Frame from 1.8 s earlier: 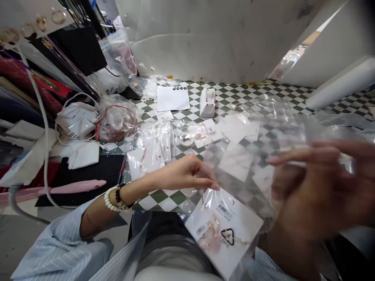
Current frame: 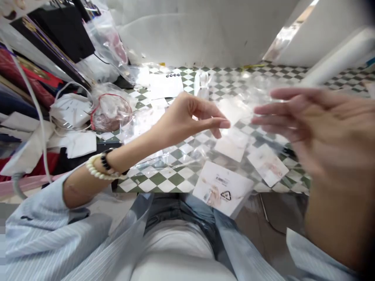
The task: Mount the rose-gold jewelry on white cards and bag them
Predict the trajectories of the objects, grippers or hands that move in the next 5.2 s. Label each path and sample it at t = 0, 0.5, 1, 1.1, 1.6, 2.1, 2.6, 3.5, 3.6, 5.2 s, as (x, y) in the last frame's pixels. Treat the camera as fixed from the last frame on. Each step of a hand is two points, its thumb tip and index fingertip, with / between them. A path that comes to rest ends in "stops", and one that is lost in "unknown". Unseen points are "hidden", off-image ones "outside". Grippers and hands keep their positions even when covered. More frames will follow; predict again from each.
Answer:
bagged white card with rose-gold jewelry: (223, 186) (219, 161) (217, 160) (216, 159) (218, 161) (218, 161) (218, 161) (219, 162) (219, 162) (219, 159)
left hand: (236, 124)/(227, 126) (218, 104)/(214, 106) (205, 158)/(204, 159) (201, 163)/(202, 164) (198, 178)/(193, 177) (196, 175)/(196, 175) (195, 175)/(193, 176) (192, 175)/(191, 175) (193, 174)/(192, 175) (240, 204)/(271, 210)
right hand: (287, 95)/(272, 92) (238, 110)/(232, 107) (239, 168)/(226, 165) (237, 173)/(225, 171) (233, 179)/(222, 179) (233, 183)/(221, 179) (230, 184)/(221, 183) stops

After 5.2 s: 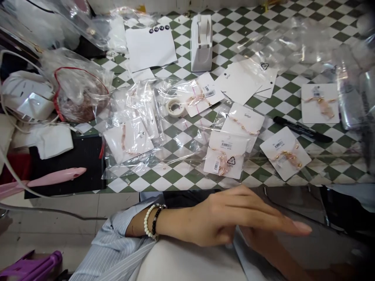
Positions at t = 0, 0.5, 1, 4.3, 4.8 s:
bagged white card with rose-gold jewelry: (224, 155) (230, 146) (226, 147) (246, 144) (246, 144)
left hand: (252, 223)/(295, 229) (250, 174)/(239, 137) (222, 154)/(220, 130) unknown

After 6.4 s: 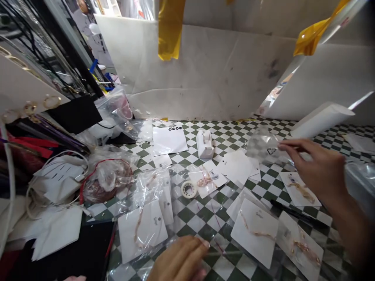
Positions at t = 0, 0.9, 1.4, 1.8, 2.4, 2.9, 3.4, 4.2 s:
white card with rose-gold jewelry: (207, 179) (207, 179) (207, 179) (207, 179) (208, 179) (242, 170) (227, 199) (237, 187)
clear plastic bag with recycling mark: (267, 148) (219, 239) (217, 244) (217, 277) (202, 244) (196, 236) (197, 244) (201, 271)
left hand: (202, 273)/(207, 247) (218, 226)/(214, 205) (228, 246)/(209, 210) (219, 241)/(218, 250) (198, 208)/(199, 209) (191, 197)/(194, 206) (198, 210)/(198, 209) (210, 227)/(206, 230)
right hand: (284, 149)/(278, 147) (222, 216)/(219, 205) (221, 222)/(217, 207) outside/(237, 237) (220, 199)/(201, 172) (247, 181)/(242, 173) (225, 211)/(240, 200) (243, 192)/(241, 195)

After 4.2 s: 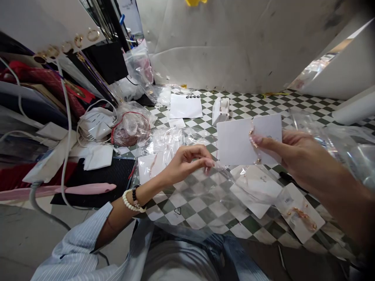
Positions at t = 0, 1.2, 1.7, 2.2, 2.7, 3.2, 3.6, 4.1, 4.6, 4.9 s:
white card with rose-gold jewelry: (250, 140) (219, 184) (210, 191) (228, 209) (231, 223) (241, 227) (250, 230) (224, 229) (216, 205) (216, 202)
clear plastic bag with recycling mark: (202, 195) (199, 193) (222, 169) (227, 169) (239, 189) (260, 227) (257, 209) (238, 211) (223, 185) (222, 181)
left hand: (215, 160)/(211, 166) (215, 159)/(216, 164) (240, 126)/(232, 118) (227, 191)/(236, 182) (227, 188)/(242, 172) (314, 220)/(344, 226) unknown
right hand: (254, 135)/(251, 146) (221, 182)/(223, 182) unknown

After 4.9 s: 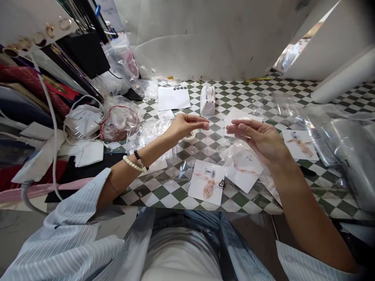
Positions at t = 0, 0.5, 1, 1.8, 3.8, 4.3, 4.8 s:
white card with rose-gold jewelry: (207, 182) (208, 177) (208, 179) (208, 180) (214, 178) (214, 174) (213, 186)
clear plastic bag with recycling mark: (211, 162) (210, 169) (208, 176) (208, 176) (217, 177) (216, 172) (215, 185)
clear plastic bag with recycling mark: (287, 105) (287, 105) (287, 105) (287, 105) (290, 106) (328, 79) (256, 164)
left hand: (213, 125)/(210, 124) (202, 153)/(204, 154) (190, 190)/(192, 188) (188, 184)/(188, 194) (216, 190)/(227, 183) (209, 163)/(221, 149) (253, 170)/(243, 144)
right hand: (238, 124)/(232, 122) (241, 165)/(233, 161) (234, 197)/(221, 193) (235, 207)/(221, 198) (294, 90)/(289, 96) (326, 79)/(323, 80) (266, 153)/(260, 159)

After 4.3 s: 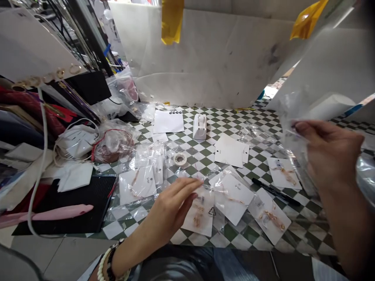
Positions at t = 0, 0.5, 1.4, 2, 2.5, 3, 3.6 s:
white card with rose-gold jewelry: (198, 211) (196, 224) stops
clear plastic bag with recycling mark: (200, 208) (198, 223) stops
clear plastic bag with recycling mark: (293, 125) (236, 204) (209, 205) (235, 216) (241, 221) (232, 197) (213, 223)
left hand: (195, 196)/(206, 183) (232, 212)/(227, 177) (203, 188)/(197, 178) (219, 205)/(219, 187) (218, 201)/(222, 206) (231, 207)/(222, 180) (211, 176)/(209, 182)
right hand: (292, 124)/(291, 123) (244, 193)/(240, 196) (213, 221)/(220, 194) (250, 188)/(238, 190) (255, 176)/(247, 176) unknown

